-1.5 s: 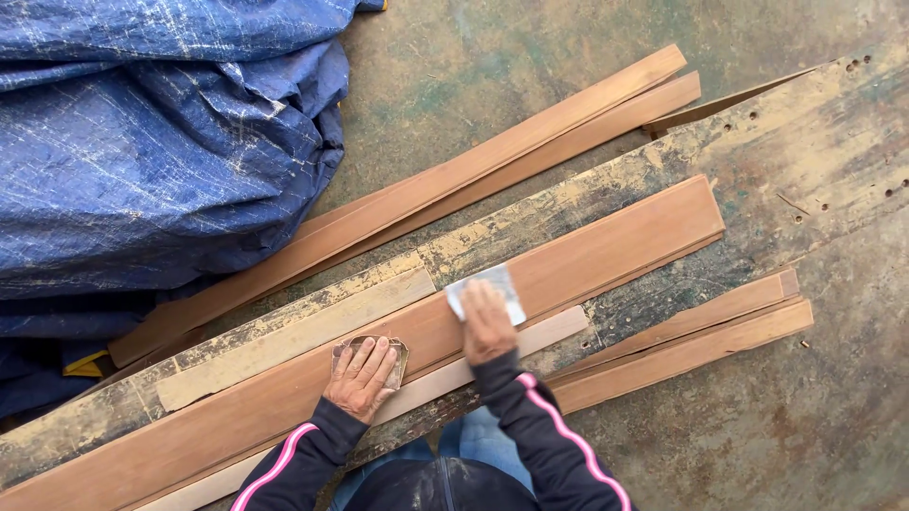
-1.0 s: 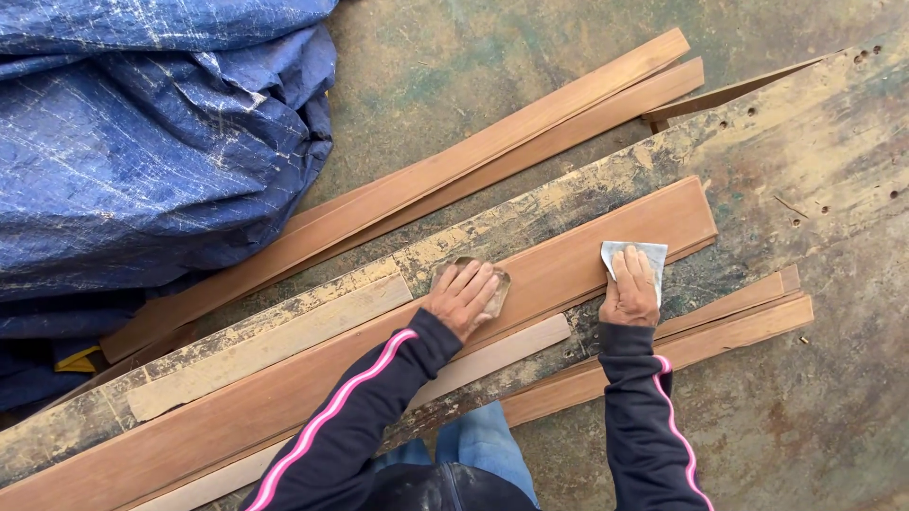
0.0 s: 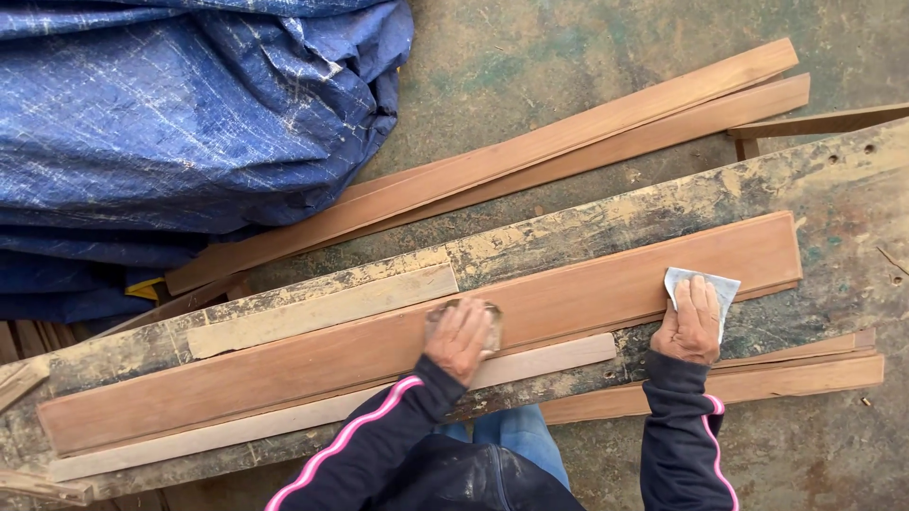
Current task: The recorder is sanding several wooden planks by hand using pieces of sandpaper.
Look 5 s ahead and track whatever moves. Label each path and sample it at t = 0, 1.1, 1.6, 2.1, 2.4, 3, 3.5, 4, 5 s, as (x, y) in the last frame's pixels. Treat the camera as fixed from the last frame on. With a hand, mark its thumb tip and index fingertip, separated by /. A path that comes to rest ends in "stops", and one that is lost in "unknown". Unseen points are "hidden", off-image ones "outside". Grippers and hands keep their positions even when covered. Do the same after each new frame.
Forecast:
pale blue-white sandpaper: (700, 298) (420, 308) (612, 264) (631, 267) (639, 273) (642, 277) (649, 283) (656, 281) (663, 281)
worn brown sandpaper: (464, 326) (307, 336) (329, 331) (387, 317) (419, 310) (495, 290) (406, 317) (440, 309) (566, 268)
left hand: (486, 343)/(486, 310) (341, 350)/(321, 322) (371, 345)/(352, 315) (420, 328)/(394, 301) (457, 319)/(426, 291) (514, 301)/(497, 275) (442, 320)/(429, 297) (473, 324)/(465, 295) (583, 327)/(583, 261)
right hand: (673, 300)/(681, 283) (417, 322)/(407, 297) (588, 267)/(591, 252) (611, 279)/(610, 265) (621, 281)/(623, 269) (624, 290)/(625, 273) (630, 292)/(632, 274) (638, 292)/(639, 274) (642, 291)/(645, 272)

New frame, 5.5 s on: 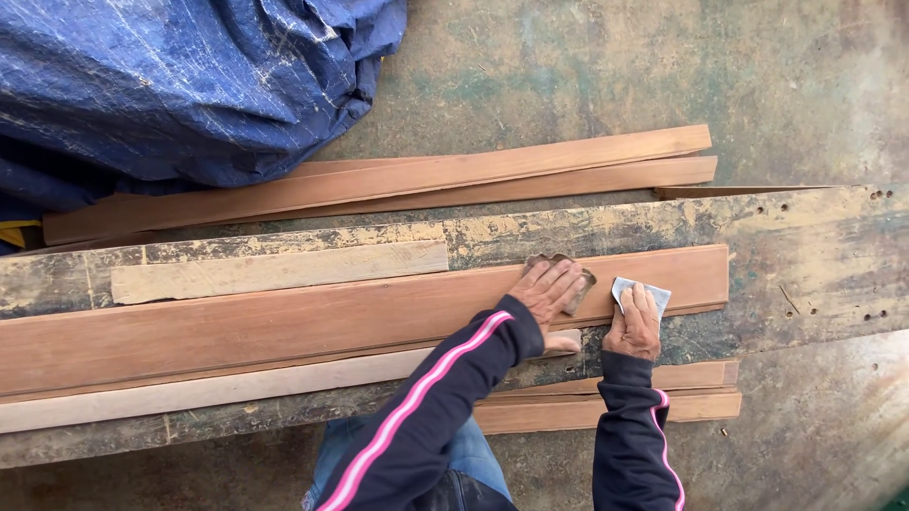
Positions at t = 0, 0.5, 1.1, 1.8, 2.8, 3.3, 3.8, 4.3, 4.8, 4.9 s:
pale blue-white sandpaper: (641, 301) (648, 310) (580, 304) (582, 289) (502, 293) (379, 289) (417, 290) (434, 294) (493, 286) (499, 283)
worn brown sandpaper: (560, 282) (528, 290) (465, 322) (422, 331) (428, 322) (175, 321) (154, 318) (160, 318) (371, 269) (357, 273)
left hand: (575, 349)/(575, 275) (544, 362)/(554, 287) (490, 388)/(488, 312) (451, 404)/(444, 324) (450, 386)/(436, 313) (265, 354)/(183, 304) (215, 381)/(173, 304) (200, 390)/(178, 308) (360, 349)/(381, 271) (349, 348)/(370, 271)
right hand: (622, 307)/(626, 291) (627, 310)/(634, 293) (562, 307)/(568, 285) (575, 300)/(573, 278) (501, 314)/(495, 287) (375, 314)/(359, 288) (390, 294)/(393, 274) (410, 296)/(414, 277) (469, 293)/(474, 275) (480, 287)/(486, 270)

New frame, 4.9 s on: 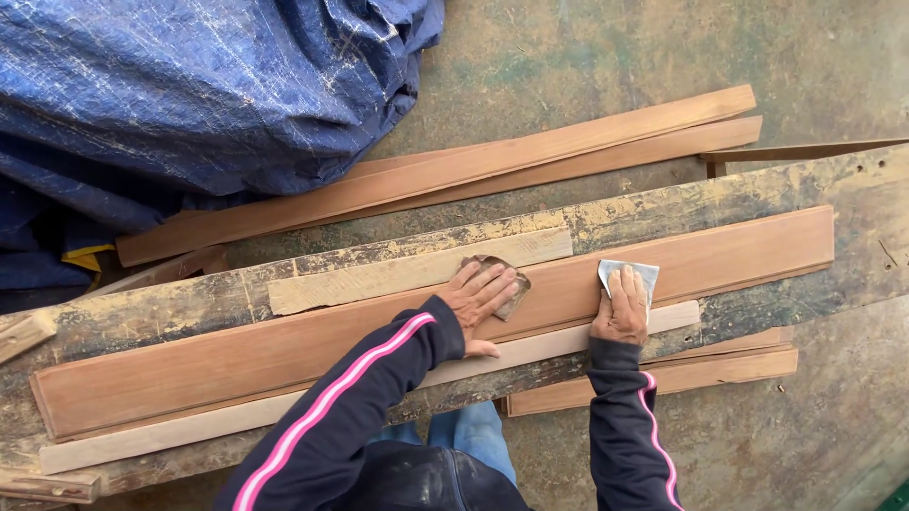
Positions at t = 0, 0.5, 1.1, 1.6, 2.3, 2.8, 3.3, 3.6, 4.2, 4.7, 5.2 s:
pale blue-white sandpaper: (628, 284) (627, 282) (658, 286) (464, 304) (388, 312) (387, 310) (377, 320) (491, 306) (442, 312) (488, 305) (610, 291)
worn brown sandpaper: (494, 285) (563, 268) (517, 284) (354, 331) (283, 343) (285, 346) (271, 352) (269, 350) (266, 351) (260, 350) (271, 340)
left hand: (495, 355)/(508, 283) (563, 342)/(576, 268) (533, 358)/(531, 278) (389, 399)/(372, 320) (312, 420)/(298, 335) (308, 423)/(298, 338) (298, 424)/(287, 342) (298, 425)/(286, 343) (297, 424)/(282, 342) (293, 424)/(277, 342) (310, 415)/(299, 331)
right hand: (608, 289)/(613, 272) (614, 289)/(618, 270) (637, 294)/(643, 276) (457, 326)/(447, 299) (388, 331)/(379, 305) (394, 329)/(382, 303) (375, 337)/(365, 313) (461, 318)/(461, 294) (428, 322)/(423, 298) (461, 315)/(460, 292) (574, 291)/(581, 277)

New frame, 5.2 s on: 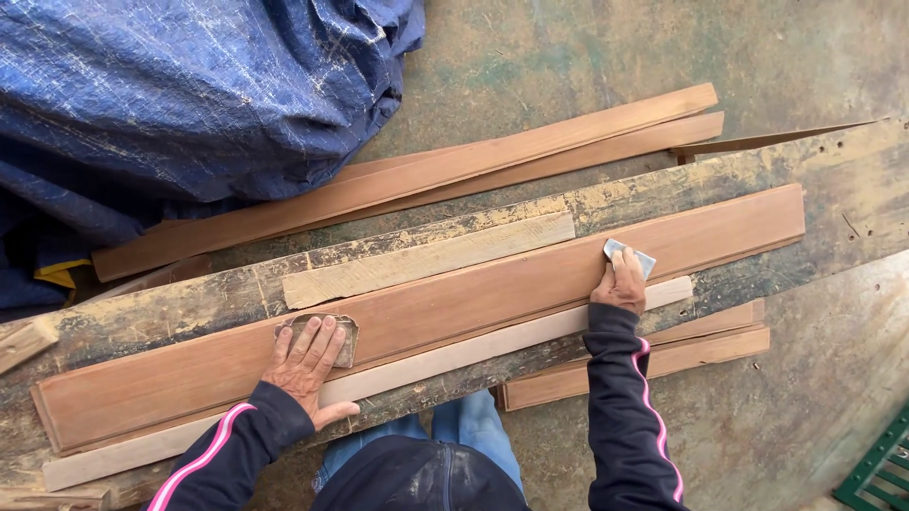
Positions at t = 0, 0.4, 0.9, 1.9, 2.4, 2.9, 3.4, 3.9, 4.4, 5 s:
pale blue-white sandpaper: (629, 261) (637, 247) (622, 228) (704, 220) (706, 222) (703, 218) (581, 235) (587, 236) (561, 245) (593, 260)
worn brown sandpaper: (318, 339) (518, 262) (465, 291) (580, 244) (610, 233) (617, 223) (455, 281) (447, 284) stops
left hand: (364, 408)/(345, 326) (539, 329)/(534, 256) (496, 357)/(483, 281) (594, 310)/(597, 240) (623, 298)/(621, 229) (634, 286)/(632, 218) (490, 344)/(472, 271) (481, 346)/(464, 273) stops
right hand: (595, 265)/(601, 251) (618, 253)/(622, 236) (613, 238)/(609, 219) (685, 225)/(692, 208) (683, 226)/(690, 212) (685, 226)/(689, 210) (580, 248)/(573, 228) (582, 247)/(579, 228) (563, 263)/(555, 238) (593, 278)/(582, 255)

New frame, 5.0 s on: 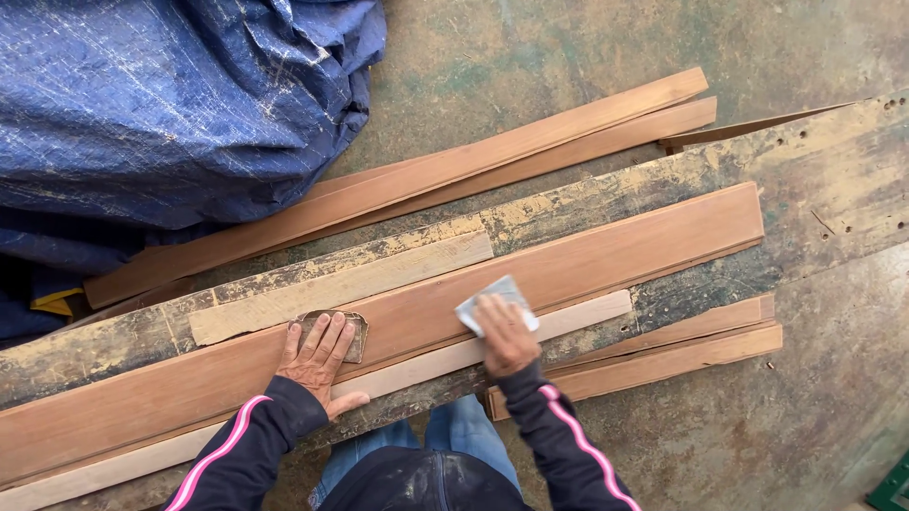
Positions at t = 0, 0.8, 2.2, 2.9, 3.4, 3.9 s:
pale blue-white sandpaper: (497, 308) (607, 264) (484, 323) (688, 259) (610, 261) (376, 339)
worn brown sandpaper: (330, 336) (330, 334) (328, 335) (566, 286) (541, 298) (271, 376)
left hand: (369, 400)/(349, 326) (368, 401)/(347, 325) (365, 401)/(348, 327) (569, 361)/(586, 285) (544, 373)/(558, 296) (307, 442)/(295, 365)
right hand: (499, 326)/(483, 303) (566, 276)/(572, 256) (479, 337)/(470, 320) (671, 258)/(681, 243) (588, 268)/(597, 248) (360, 370)/(352, 337)

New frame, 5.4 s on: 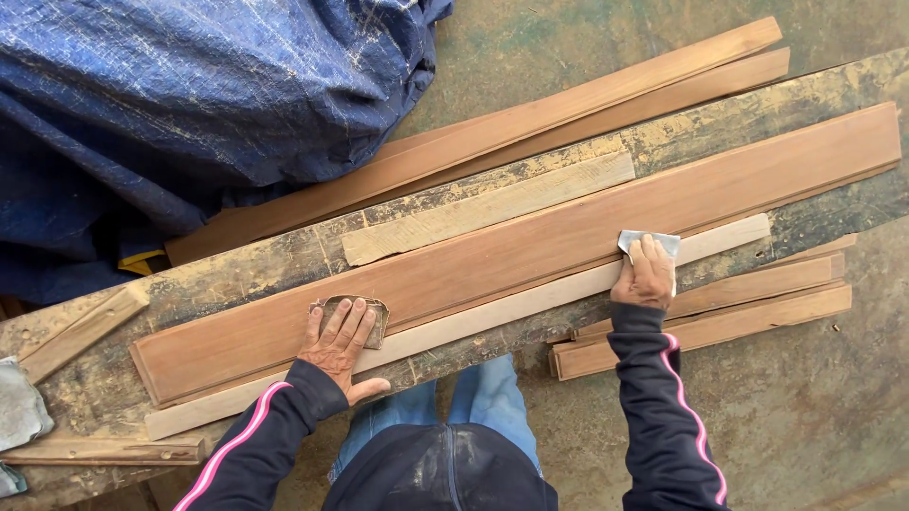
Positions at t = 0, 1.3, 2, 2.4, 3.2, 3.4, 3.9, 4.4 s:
pale blue-white sandpaper: (649, 255) (449, 296) (483, 276) (575, 229) (522, 245) (660, 176) (549, 232) (458, 286)
worn brown sandpaper: (351, 321) (351, 328) (355, 326) (444, 278) (435, 255) (393, 274) (319, 301) (304, 308)
left hand: (389, 388)/(370, 313) (391, 393)/(369, 318) (392, 390)/(373, 315) (462, 345)/(455, 270) (470, 319)/(458, 246) (430, 336)/(410, 264) (365, 362)/(343, 289) (344, 372)/(319, 299)
right hand: (617, 255)/(624, 244) (466, 300)/(458, 277) (488, 286)/(473, 267) (569, 241)/(565, 219) (527, 258)/(518, 231) (639, 185)/(639, 168) (546, 247)/(534, 224) (464, 301)/(448, 279)

